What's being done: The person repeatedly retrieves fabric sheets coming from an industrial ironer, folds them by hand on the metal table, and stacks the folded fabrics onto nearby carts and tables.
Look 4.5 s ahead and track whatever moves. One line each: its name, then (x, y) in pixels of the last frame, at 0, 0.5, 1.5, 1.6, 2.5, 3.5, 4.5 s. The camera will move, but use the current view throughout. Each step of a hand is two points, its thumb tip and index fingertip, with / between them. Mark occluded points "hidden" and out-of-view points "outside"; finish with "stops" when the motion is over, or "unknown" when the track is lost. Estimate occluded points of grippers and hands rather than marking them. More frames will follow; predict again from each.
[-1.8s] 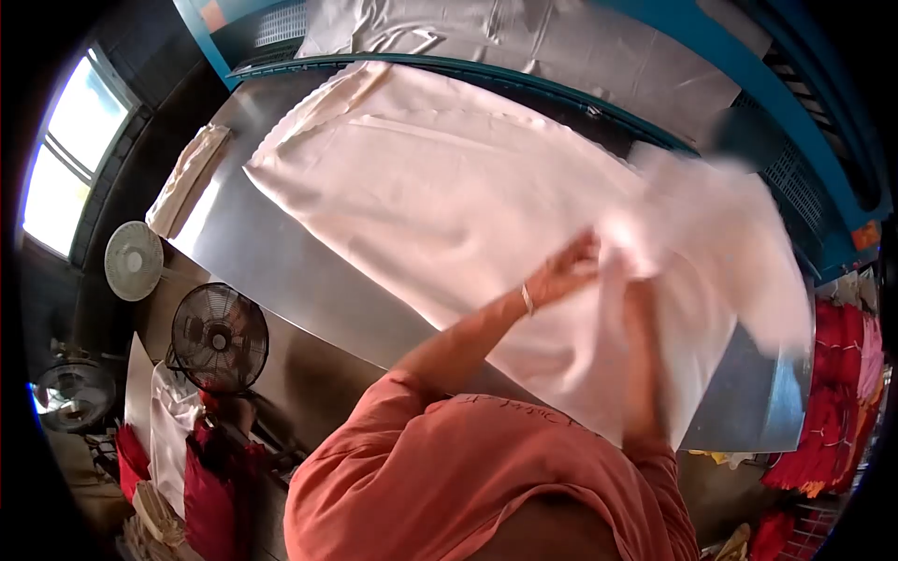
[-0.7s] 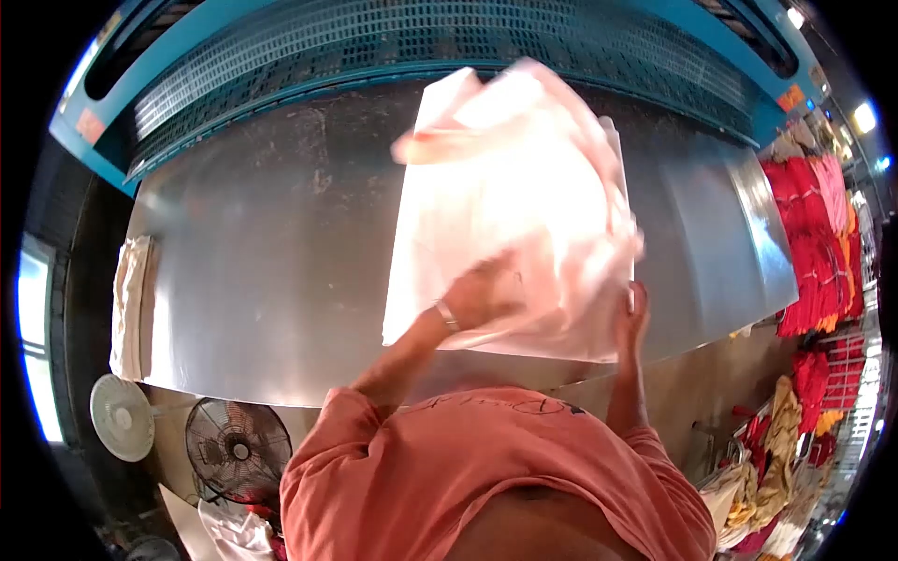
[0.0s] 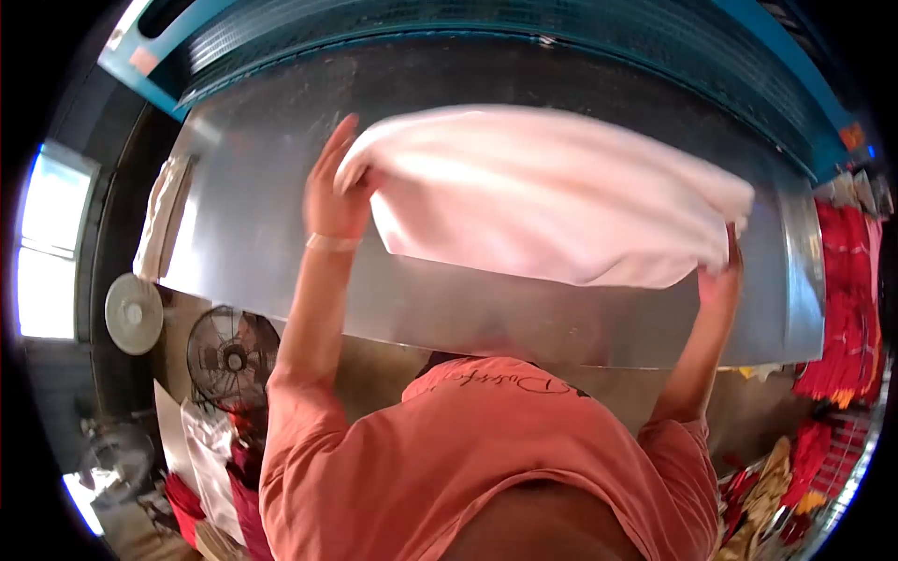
pale pink satin sheet: (540, 196) (479, 246) (181, 481) (190, 491) (200, 454) stops
silver gray satin sheet: (468, 9) (468, 9) (468, 9) (468, 9) (468, 9) (468, 9) (421, 137)
left hand: (361, 152)/(358, 127) (410, 294)/(396, 289) (187, 534)/(184, 535) (195, 543)/(192, 547) (212, 378)/(209, 368) (423, 102)/(425, 97) (300, 223)/(302, 223)
right hand: (734, 235)/(713, 218) (598, 240)/(594, 237) (160, 455)/(161, 448) (167, 465)/(171, 462) (258, 420)/(263, 420) (513, 171)/(523, 154) (540, 166)/(539, 165)

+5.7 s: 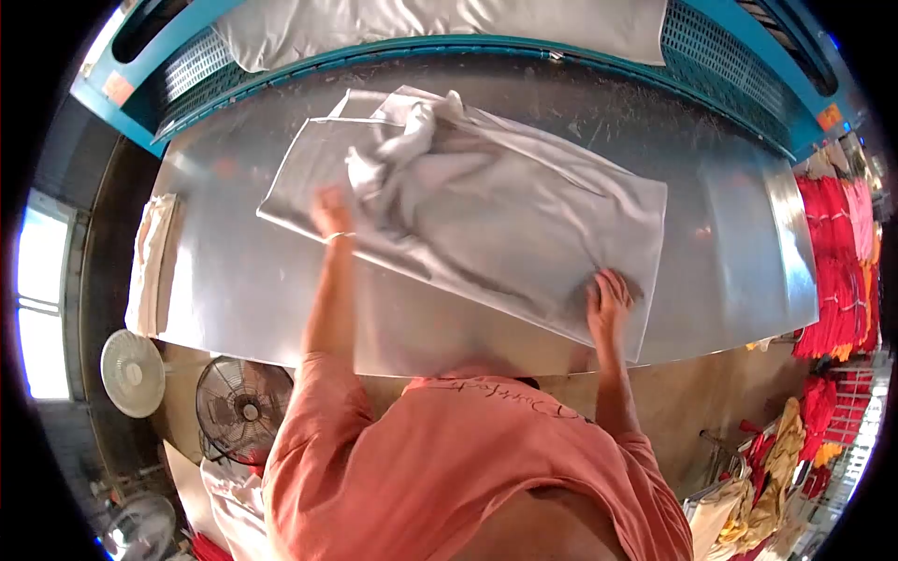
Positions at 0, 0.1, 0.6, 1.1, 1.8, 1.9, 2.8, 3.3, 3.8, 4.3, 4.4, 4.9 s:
silver gray satin sheet: (477, 210) (473, 209) (543, 228) (521, 215) (500, 261) (520, 304) outside outside stops
silver gray satin sheet: (442, 21) (442, 21) hidden hidden hidden hidden hidden hidden hidden (410, 33) (426, 31) (431, 93)
left hand: (340, 188)/(336, 188) (292, 210)/(276, 221) (519, 301)/(529, 265) (522, 306)/(514, 301) (444, 309)/(441, 292) (447, 342)/(448, 315) outside (481, 450)/(489, 439) (462, 310)/(473, 297) (403, 77)/(406, 63) (407, 67)/(410, 61) (389, 237)/(394, 232)
right hand: (593, 289)/(599, 277) (613, 314)/(620, 300) (647, 318)/(645, 313) (580, 291)/(568, 258) (531, 317)/(521, 319) (547, 373)/(537, 366) outside (619, 552)/(622, 545) (533, 279)/(545, 261) (524, 209)/(530, 192) (525, 209)/(532, 192) (562, 202)/(562, 200)

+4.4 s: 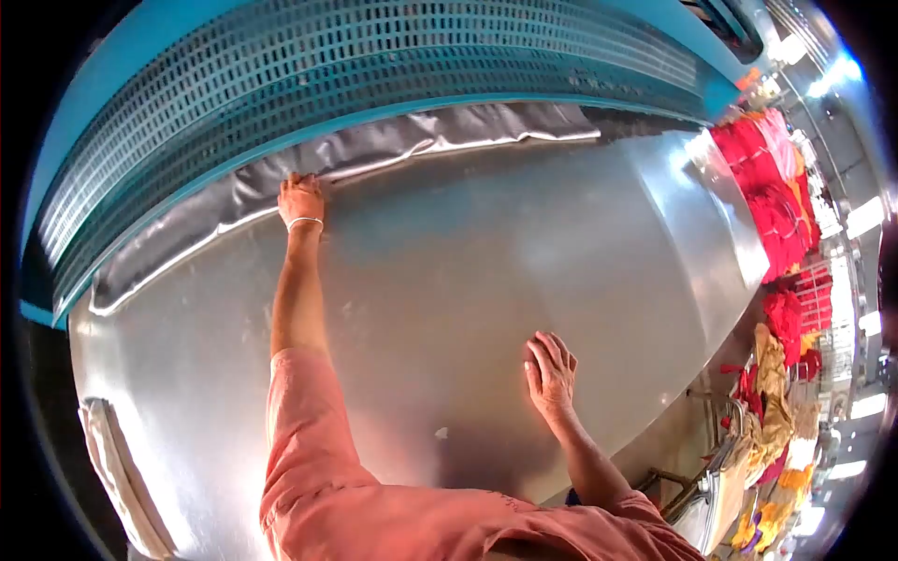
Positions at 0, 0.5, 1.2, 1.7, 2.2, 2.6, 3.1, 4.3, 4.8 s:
silver gray satin sheet: (344, 154) (402, 307) (498, 357) (517, 410) (494, 381) (586, 398) (527, 423) (702, 556) (691, 537)
left hand: (313, 186)/(314, 175) (401, 452)/(405, 446) (565, 466)/(570, 456) (381, 430)/(376, 415) (323, 415)/(321, 414) (595, 478)/(592, 449) (507, 478)/(500, 476) (704, 558)/(712, 545) (680, 532)/(688, 515)
right hand: (531, 361)/(534, 342) (573, 348)/(568, 339) (739, 352)/(744, 351) (554, 443)/(552, 430) (667, 397)/(666, 390) (684, 416)/(677, 404) (592, 443)/(578, 417) outside outside

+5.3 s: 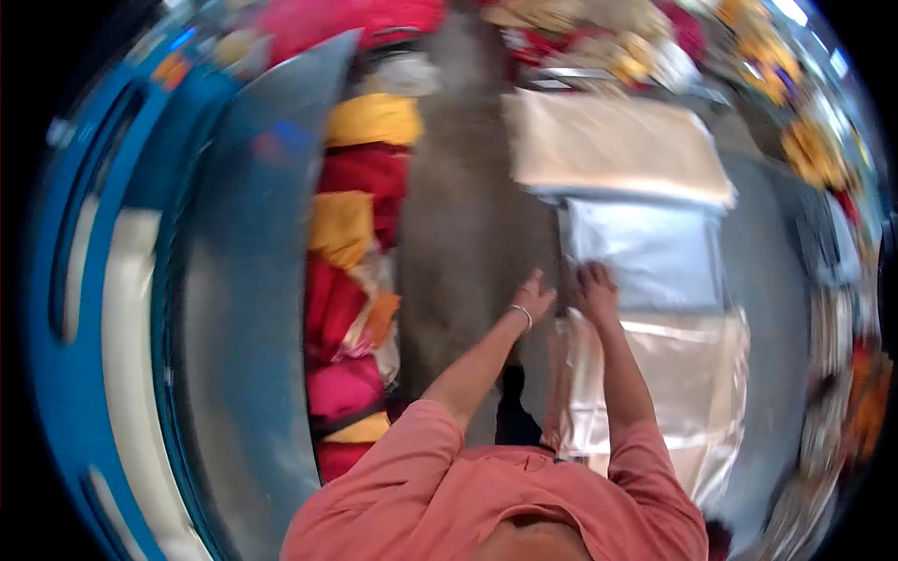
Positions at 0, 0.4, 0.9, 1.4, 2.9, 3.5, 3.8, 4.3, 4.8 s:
left hand: (553, 294)/(541, 279) (315, 400)/(306, 385) (297, 545)/(284, 546) (297, 544)/(288, 546) (297, 545)/(286, 547) (297, 545)/(287, 547) (296, 545)/(287, 548) (297, 546)/(287, 548) (284, 544)/(274, 540)
right hand: (576, 292)/(582, 267) (457, 319)/(457, 310) (262, 435)/(250, 430) (238, 388)/(229, 381) (243, 384)/(232, 377) (242, 385)/(232, 378) (243, 385)/(232, 379) (239, 384)/(231, 381) (240, 431)/(230, 424)

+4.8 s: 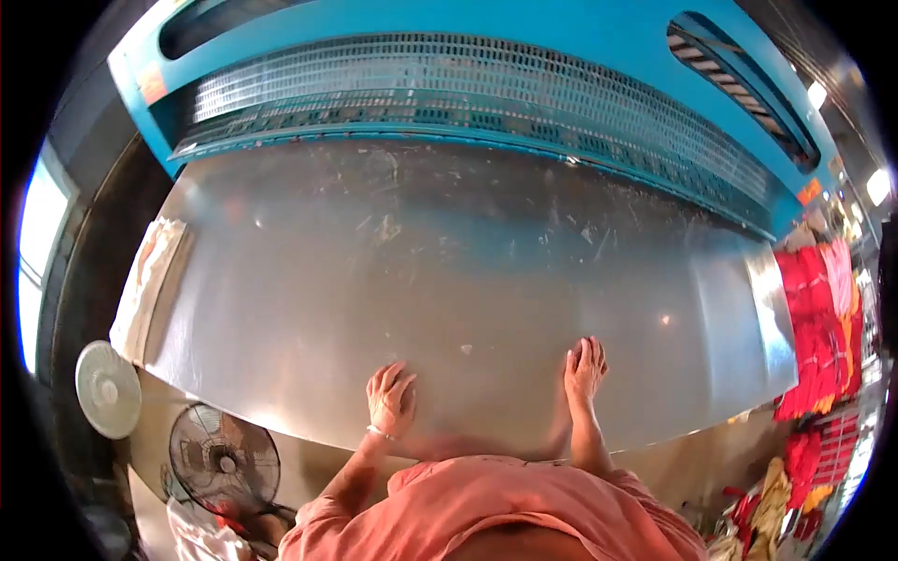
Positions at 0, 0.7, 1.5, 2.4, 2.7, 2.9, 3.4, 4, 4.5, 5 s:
champagne satin sheet: hidden (512, 156) (556, 283) (533, 301) (479, 285) (491, 290) (644, 351) (580, 345) (578, 379) outside
left hand: (407, 390)/(411, 375) (467, 172)/(469, 163) (345, 345)/(342, 344) (431, 233)/(433, 240) (294, 283)/(266, 282) (294, 270)/(290, 275) (566, 439)/(578, 398) (476, 406)/(484, 400) (474, 405)/(467, 387) (599, 496)/(611, 479)
right hand: (576, 352)/(588, 341) (580, 343)/(588, 328) (651, 332)/(644, 327) (586, 358)/(588, 341) (608, 396)/(614, 382) (647, 400)/(655, 392) (674, 409)/(670, 396) (610, 375)/(606, 363) (576, 396)/(568, 394) outside

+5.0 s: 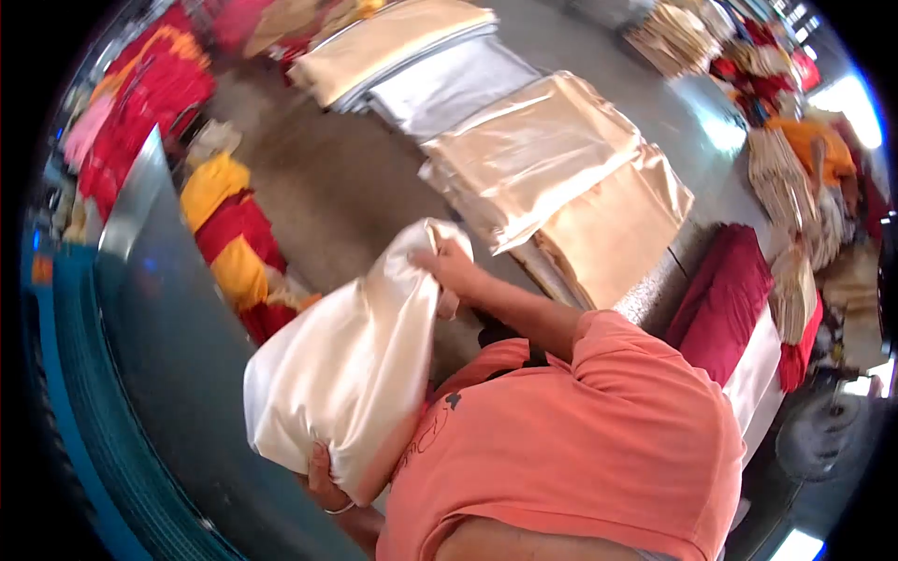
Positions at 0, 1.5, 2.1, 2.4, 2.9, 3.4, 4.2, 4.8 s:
champagne satin sheet: (358, 365) (442, 265) hidden hidden hidden hidden hidden hidden
left hand: (317, 454)/(300, 441) (363, 474)/(350, 470) (357, 542)/(346, 551) (357, 545)/(351, 559) (356, 548)/(352, 560) outside (328, 554)/(329, 554) (398, 558)/(393, 558)
right hand: (413, 259)/(408, 256) (320, 461)/(313, 460) (303, 485)/(310, 483) (305, 483)/(313, 484) (282, 500)/(289, 500) (282, 515)/(288, 514) (275, 516)/(283, 512) (205, 369)/(205, 363)

